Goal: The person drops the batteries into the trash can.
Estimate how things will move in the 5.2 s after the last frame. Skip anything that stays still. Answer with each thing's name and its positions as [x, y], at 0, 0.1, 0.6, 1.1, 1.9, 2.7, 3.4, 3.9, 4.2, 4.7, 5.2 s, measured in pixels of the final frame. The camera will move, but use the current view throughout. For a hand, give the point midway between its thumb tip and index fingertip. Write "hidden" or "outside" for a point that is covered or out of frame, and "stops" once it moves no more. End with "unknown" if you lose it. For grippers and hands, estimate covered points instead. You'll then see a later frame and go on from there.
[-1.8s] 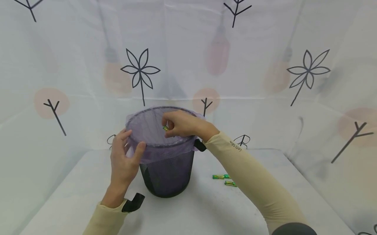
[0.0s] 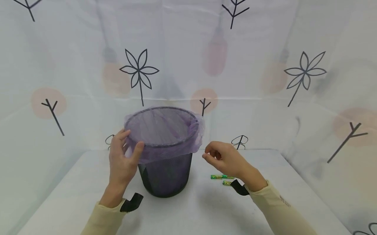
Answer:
green and gold battery: [228, 183] [228, 183] [228, 183] [228, 183] hidden hidden hidden [227, 191] [227, 191] [226, 191] [223, 187]
right hand: [210, 157] [212, 160] [220, 170] [225, 176] [228, 180] [227, 185] [228, 189] [230, 192] [231, 194] [230, 194] [229, 190]

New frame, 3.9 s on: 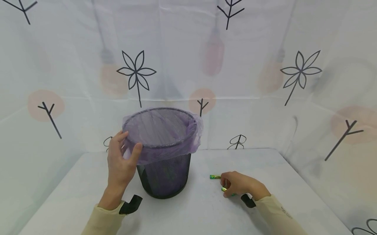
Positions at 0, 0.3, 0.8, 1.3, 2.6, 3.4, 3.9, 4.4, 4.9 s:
green and gold battery: [226, 191] [226, 191] [225, 191] [222, 186] [194, 123] [171, 125] [166, 128] [165, 131] hidden
right hand: [229, 192] [230, 194] [230, 194] [228, 189] [201, 127] [176, 128] [171, 132] [169, 133] [168, 134]

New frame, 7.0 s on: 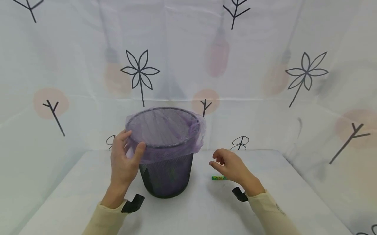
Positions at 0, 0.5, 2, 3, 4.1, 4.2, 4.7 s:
green and gold battery: [228, 178] [228, 178] hidden [225, 180] [223, 180] [224, 180] [222, 173]
right hand: [217, 163] [223, 171] [229, 181] [230, 183] [229, 184] [229, 184] [228, 176]

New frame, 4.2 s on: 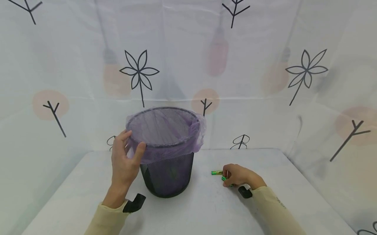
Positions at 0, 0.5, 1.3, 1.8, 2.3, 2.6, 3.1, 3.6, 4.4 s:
green and gold battery: [224, 179] [223, 172] [216, 122] [186, 111] [173, 118] [170, 121] [168, 127] hidden hidden
right hand: [230, 183] [229, 175] [222, 125] [192, 116] [177, 121] [174, 124] [172, 130] [172, 131] [187, 125]

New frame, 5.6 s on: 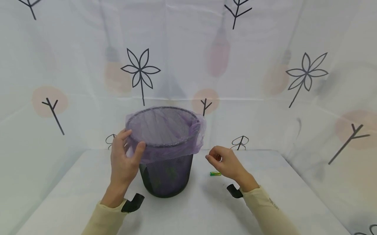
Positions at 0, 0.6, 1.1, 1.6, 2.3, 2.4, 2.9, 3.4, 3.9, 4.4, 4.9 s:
green and gold battery: [216, 174] [216, 174] [214, 173] [213, 172] [213, 175] [213, 176] [212, 179] [212, 179] [212, 177] [216, 162] [218, 138]
right hand: [214, 159] [212, 166] [214, 172] [216, 176] [216, 180] [216, 180] [218, 183] [217, 183] [217, 180] [220, 166] [222, 143]

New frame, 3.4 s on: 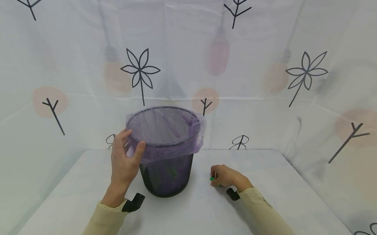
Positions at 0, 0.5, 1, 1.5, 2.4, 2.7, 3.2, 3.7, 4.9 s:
green and gold battery: [213, 179] [212, 176] [216, 162] [217, 138] [174, 120] [167, 122] [168, 125] [167, 128] hidden
right hand: [218, 183] [217, 179] [221, 165] [222, 143] [179, 124] [172, 126] [171, 129] stops

